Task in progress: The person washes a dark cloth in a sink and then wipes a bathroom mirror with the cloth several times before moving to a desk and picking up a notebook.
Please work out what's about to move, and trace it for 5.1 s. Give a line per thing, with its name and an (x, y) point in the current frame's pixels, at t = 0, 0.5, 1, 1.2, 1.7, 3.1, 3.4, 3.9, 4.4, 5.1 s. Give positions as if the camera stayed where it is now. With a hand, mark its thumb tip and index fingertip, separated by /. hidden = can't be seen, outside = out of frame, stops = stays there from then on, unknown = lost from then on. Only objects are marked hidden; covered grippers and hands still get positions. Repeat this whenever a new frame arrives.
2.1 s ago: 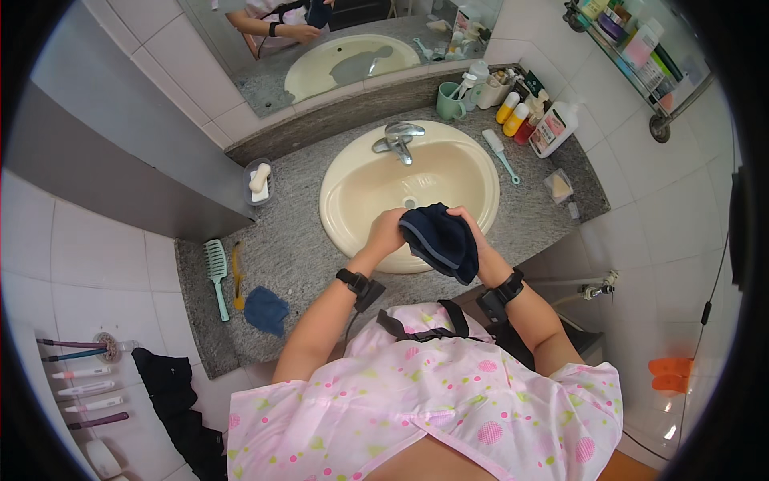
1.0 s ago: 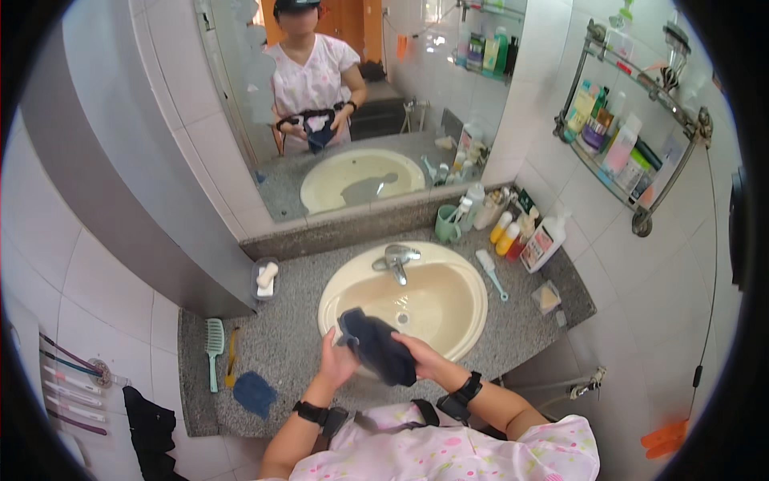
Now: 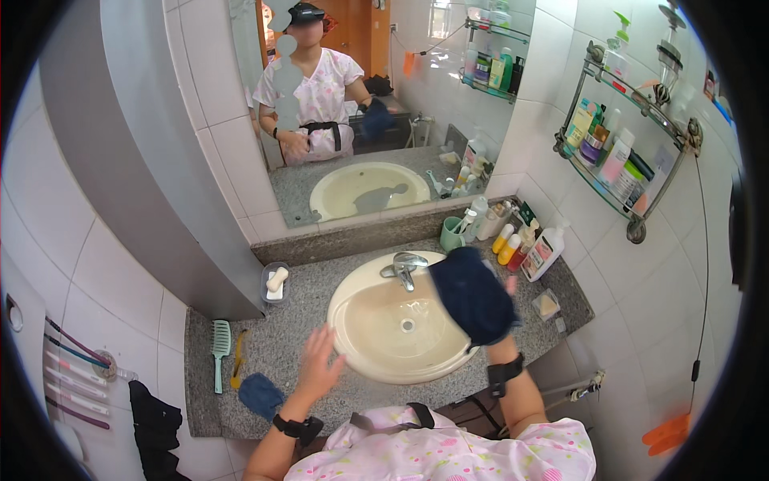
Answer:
dark navy cloth with gray trim: (473, 295) (642, 211) (504, 133) (456, 125) (306, 159) (299, 158) (397, 149) (466, 163) (351, 196) (464, 186)
left hand: (344, 360)/(334, 331) (313, 397)/(294, 378) (313, 400)/(293, 383) (313, 402)/(294, 385) (308, 406)/(293, 388) stops
right hand: (513, 273)/(474, 261) (665, 207)/(654, 167) (512, 120)/(526, 111) (418, 118)/(450, 102) (298, 179)/(280, 160) (296, 179)/(275, 163) (386, 168)/(379, 147) (475, 145)/(497, 151) (343, 193)/(370, 178) (483, 163)/(494, 171)

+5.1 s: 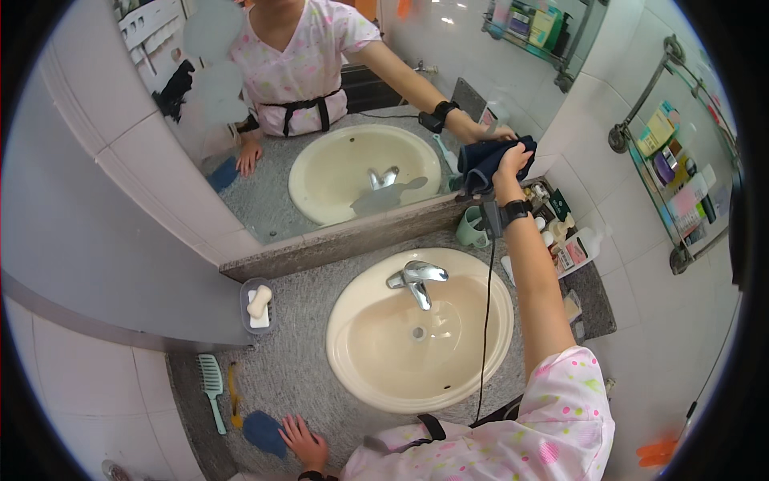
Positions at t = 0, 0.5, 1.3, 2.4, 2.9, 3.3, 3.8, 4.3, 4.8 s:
dark navy cloth with gray trim: (495, 165) (331, 217) (430, 167) (339, 168) (585, 153) (715, 145) (653, 36) (187, 34) (257, 26)
right hand: (523, 140)/(531, 148) (354, 190)/(343, 191) (448, 130)/(432, 130) (356, 204)/(326, 191) (613, 135)/(619, 132) unknown

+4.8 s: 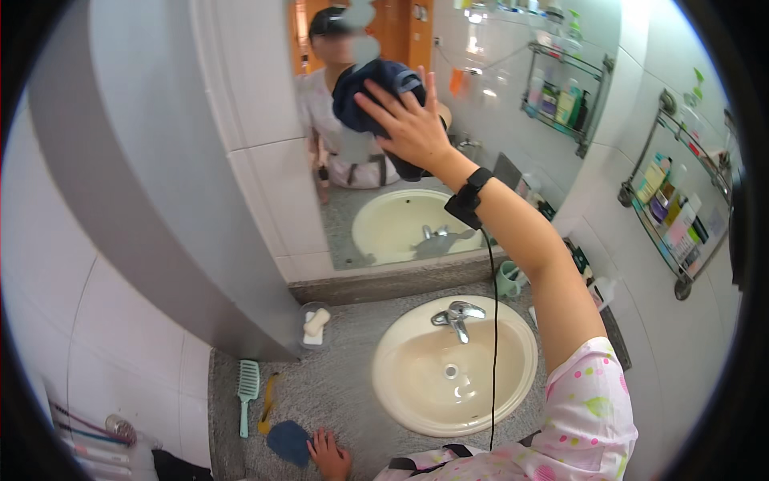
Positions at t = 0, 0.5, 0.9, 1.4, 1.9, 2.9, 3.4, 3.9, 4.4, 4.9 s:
dark navy cloth with gray trim: (380, 99) (579, 109) (489, 65) (370, 98) (591, 102) (393, 196) (452, 156) (501, 116) (583, 116) (365, 101)
right hand: (382, 133)/(362, 95) (569, 106)/(587, 90) (452, 84)/(465, 49) (371, 120)/(342, 104) (578, 82)/(597, 70) (405, 215)/(378, 213) (450, 188)/(429, 172) (495, 141)/(487, 118) (574, 97)/(594, 92) (372, 129)/(335, 111)

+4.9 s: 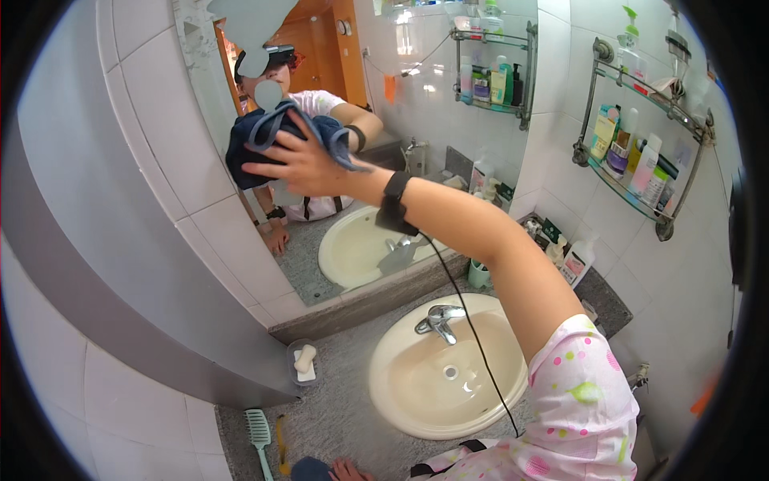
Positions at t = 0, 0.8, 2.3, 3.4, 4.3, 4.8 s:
dark navy cloth with gray trim: (279, 144) (503, 220) (456, 453) (451, 379) (446, 403) (454, 406)
left hand: (367, 474)/(350, 461) (344, 469)/(332, 455) (423, 443)/(440, 424) (439, 385)/(440, 383) (467, 418)/(460, 388) (447, 408)/(447, 399)
right hand: (293, 169)/(252, 163) (515, 192)/(506, 199) (453, 443)/(429, 424) (458, 376)/(456, 374) (451, 403)/(450, 384) (452, 424)/(442, 417)

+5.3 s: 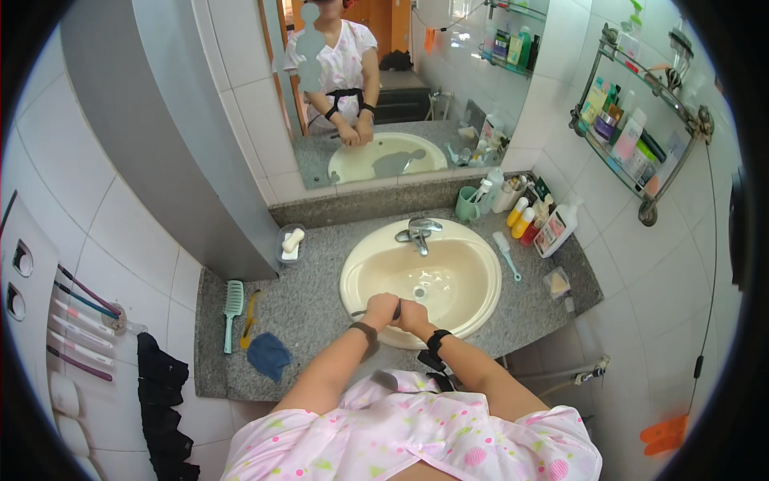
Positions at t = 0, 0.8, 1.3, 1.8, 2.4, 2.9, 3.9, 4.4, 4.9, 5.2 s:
dark navy cloth with gray trim: (395, 311) (411, 313) (400, 323) (399, 323) (397, 323) (396, 322) (395, 321) (419, 313) (406, 314) (394, 326)
left hand: (392, 308)/(391, 307) (405, 306)/(406, 302) (395, 318)/(395, 318) (392, 321)/(393, 316) (389, 322)/(391, 318) (387, 325)/(389, 320) (387, 324)/(391, 315) (378, 326)/(379, 311) (363, 323)/(358, 307) (377, 328)/(376, 306)
right hand: (388, 320)/(398, 307) (403, 326)/(404, 313) (397, 323)/(400, 312) (395, 322)/(400, 312) (395, 321)/(398, 313) (398, 318)/(398, 314) (396, 320)/(399, 312) (410, 331)/(418, 305) (414, 323)/(420, 304) (401, 329)/(405, 318)

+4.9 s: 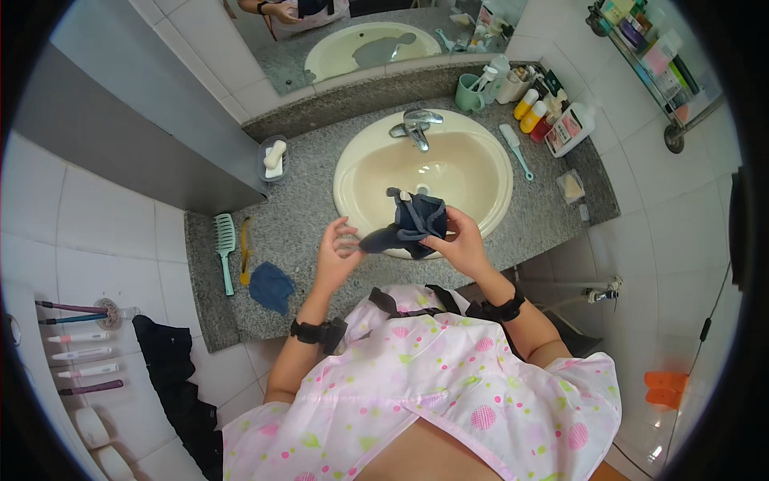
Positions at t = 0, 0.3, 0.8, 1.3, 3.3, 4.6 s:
dark navy cloth with gray trim: (411, 226) (398, 240) (385, 249) (368, 268) (352, 260) outside
left hand: (364, 240)/(356, 221) (380, 245)/(375, 217) (351, 241)/(351, 223) (320, 263)/(323, 258) (352, 273)/(349, 259) (291, 292)/(263, 288)
right hand: (422, 236)/(426, 213) (407, 245)/(410, 229) (419, 230)/(414, 228) (424, 224)/(418, 217) (367, 242)/(361, 249) outside

